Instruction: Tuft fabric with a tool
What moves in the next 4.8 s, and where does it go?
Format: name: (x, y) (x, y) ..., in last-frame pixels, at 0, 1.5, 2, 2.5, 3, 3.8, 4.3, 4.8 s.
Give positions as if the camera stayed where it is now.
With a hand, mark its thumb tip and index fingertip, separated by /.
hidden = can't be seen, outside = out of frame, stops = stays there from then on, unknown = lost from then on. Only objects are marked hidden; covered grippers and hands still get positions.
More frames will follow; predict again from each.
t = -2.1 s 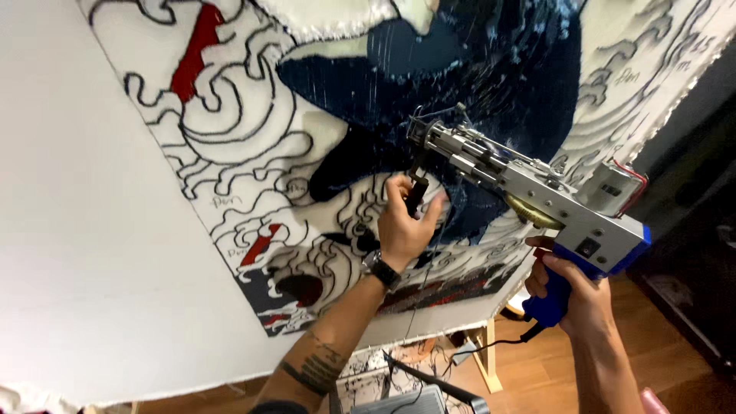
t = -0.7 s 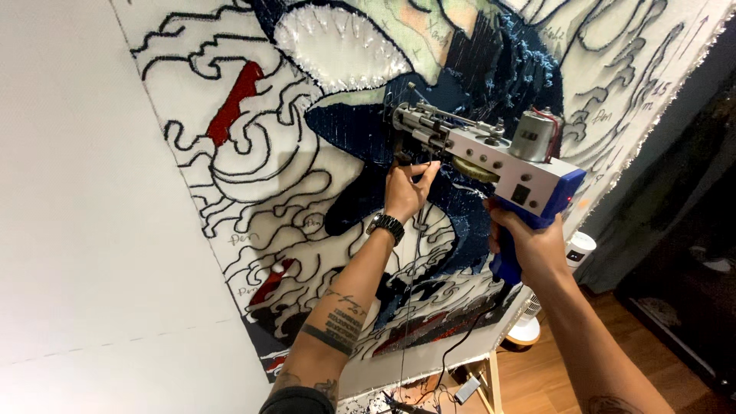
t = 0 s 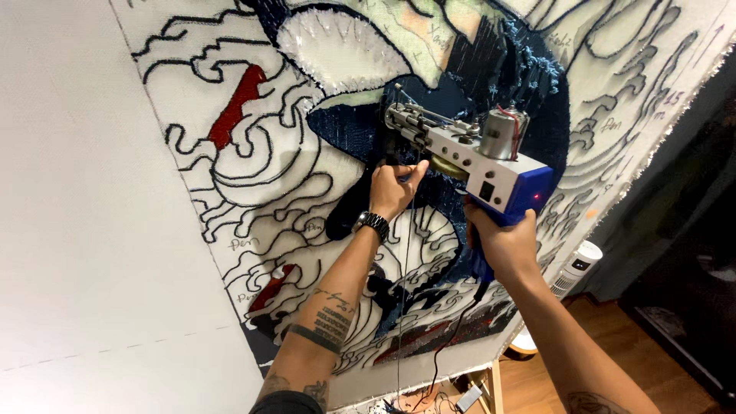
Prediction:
blue and silver tufting gun: (477, 164) (463, 158) (467, 149) (499, 170) (517, 189) (491, 173) (447, 166) (463, 156)
left hand: (426, 165)/(420, 170) (421, 162)/(398, 142) (426, 146)/(402, 129) (436, 163)/(429, 162) (451, 184)/(447, 180) (434, 184)/(429, 182) (411, 158)/(393, 145) (430, 159)/(407, 143)
right hand: (463, 203)/(462, 229) (452, 200)/(453, 229) (454, 187)/(452, 214) (476, 220)/(483, 233) (513, 253)/(510, 235) (482, 224)/(487, 234) (453, 206)/(454, 202) (456, 207)/(456, 227)

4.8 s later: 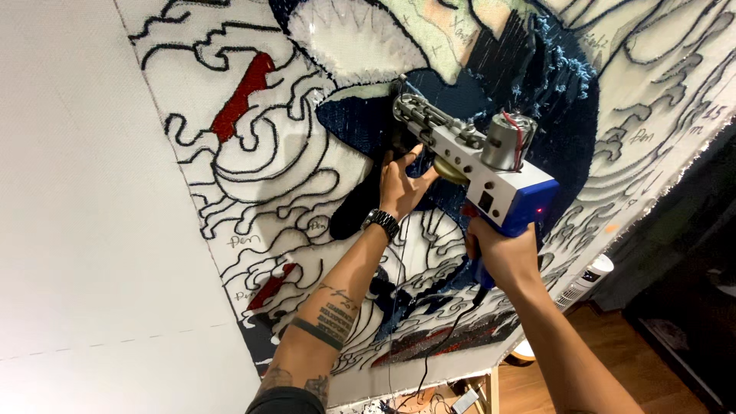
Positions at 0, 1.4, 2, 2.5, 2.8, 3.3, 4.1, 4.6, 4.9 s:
blue and silver tufting gun: (481, 169) (528, 185) (557, 213) (549, 210) (547, 206) (539, 209) (541, 210) (546, 213) (544, 221)
left hand: (444, 169)/(420, 150) (454, 169)/(448, 170) (475, 199)/(469, 203) (468, 200)/(463, 198) (468, 198)/(462, 196) (459, 208)/(457, 206) (461, 210)/(454, 208) (465, 209)/(456, 208) (464, 218)/(458, 211)
right hand: (473, 226)/(473, 249) (518, 250)/(513, 225) (557, 292)/(541, 248) (555, 286)/(548, 259) (550, 283)/(545, 257) (544, 265)/(535, 255) (555, 267)/(541, 262) (590, 263)/(539, 257) (593, 283)/(535, 265)

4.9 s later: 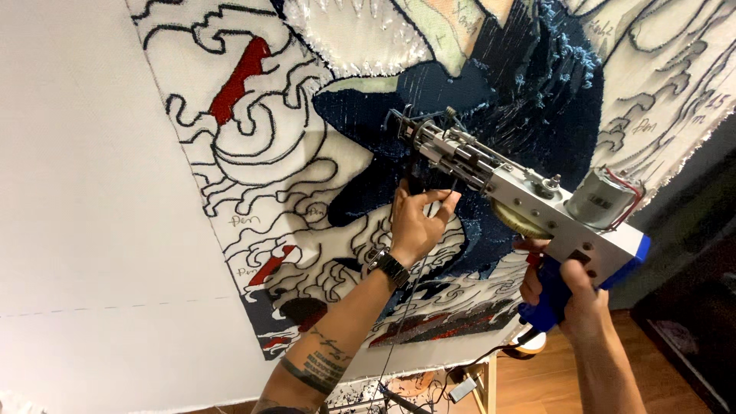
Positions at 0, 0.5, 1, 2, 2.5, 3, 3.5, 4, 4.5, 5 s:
blue and silver tufting gun: (532, 205) (544, 212) (532, 170) (494, 156) (500, 148) (484, 154) (488, 145) (494, 142) (527, 175) (531, 181)
left hand: (457, 200)/(453, 194) (467, 202)/(459, 202) (460, 175)/(456, 175) (445, 161)/(443, 161) (436, 154)/(428, 144) (438, 149)/(424, 136) (440, 144)/(421, 126) (440, 131)/(431, 120) (456, 160)/(454, 156) (459, 172)/(457, 173)
right hand: (570, 263)/(520, 247) (556, 262)/(533, 250) (528, 224)/(527, 217) (486, 208)/(488, 220) (488, 196)/(487, 193) (469, 207)/(466, 226) (472, 202)/(472, 224) (477, 194)/(471, 214) (520, 219)/(515, 210) (542, 229)/(527, 212)

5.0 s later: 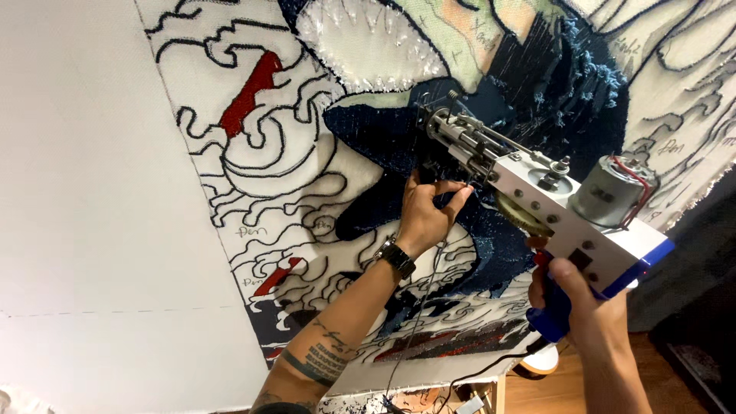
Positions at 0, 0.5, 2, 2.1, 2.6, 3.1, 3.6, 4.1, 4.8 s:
blue and silver tufting gun: (547, 205) (536, 196) (533, 186) (530, 182) (486, 174) (492, 168) (487, 162) (497, 156) (552, 199)
left hand: (469, 191)/(468, 191) (458, 188)/(457, 191) (454, 189)/(451, 196) (452, 187)/(449, 197) (445, 166)/(444, 165) (450, 163)/(433, 146) (449, 161)/(426, 142) (452, 150)/(432, 131) (476, 185)/(477, 179)
right hand: (558, 259)/(542, 237) (554, 244)/(528, 236) (525, 237)/(525, 237) (522, 234)/(526, 230) (480, 222)/(498, 214) (474, 220)/(469, 216) (475, 215)/(470, 234) (481, 206)/(475, 239) (554, 246)/(549, 242)

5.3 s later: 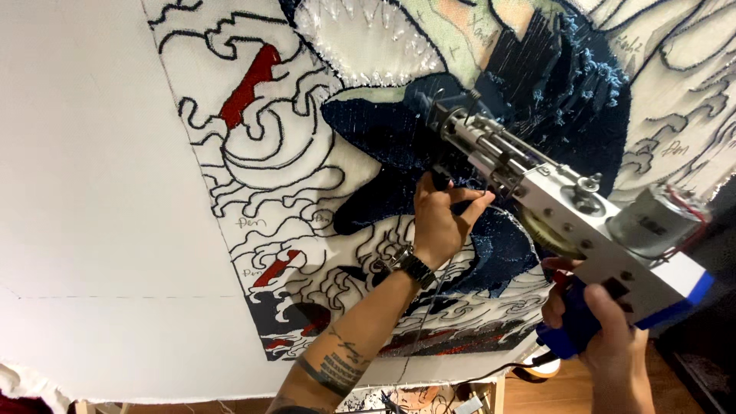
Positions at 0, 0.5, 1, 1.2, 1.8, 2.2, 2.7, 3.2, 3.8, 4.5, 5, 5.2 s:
blue and silver tufting gun: (572, 230) (574, 224) (532, 184) (524, 177) (535, 189) (527, 183) (518, 178) (470, 170) (472, 179) (447, 181) (471, 178) (474, 174)
left hand: (491, 197)/(486, 193) (478, 221)/(476, 218) (458, 185)/(456, 190) (456, 183)/(456, 190) (464, 185)/(461, 192) (457, 182)/(455, 189) (455, 177)/(456, 190) (428, 161)/(425, 159) (436, 161)/(428, 144) (430, 164)/(420, 146) stops
right hand: (592, 288)/(561, 254) (607, 284)/(567, 257) (544, 229)/(534, 226) (537, 220)/(530, 210) (551, 236)/(541, 226) (538, 225)/(532, 218) (525, 216)/(523, 212) (468, 222)/(478, 244) (462, 225)/(465, 229) (449, 240)/(449, 235) (444, 230)/(437, 227) (446, 230)/(441, 252)

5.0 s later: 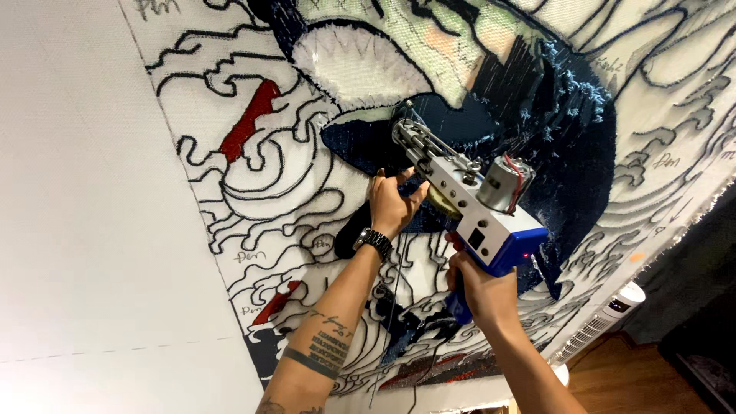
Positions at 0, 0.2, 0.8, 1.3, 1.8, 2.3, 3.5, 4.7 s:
blue and silver tufting gun: (471, 201) (474, 197) (476, 191) (483, 184) (511, 210) (599, 257) (574, 362) hidden
left hand: (427, 188)/(412, 174) (432, 187)/(415, 170) (431, 178)/(414, 157) (438, 171)/(417, 152) (450, 186)/(443, 183) (441, 179)/(435, 189) (459, 176)/(457, 130) (434, 193)/(433, 148)
right hand: (452, 256)/(445, 254) (455, 256)/(452, 280) (458, 249)/(455, 269) (459, 244)/(458, 269) (496, 271)/(493, 249) (573, 329)/(577, 298) (574, 327)/(519, 316) unknown

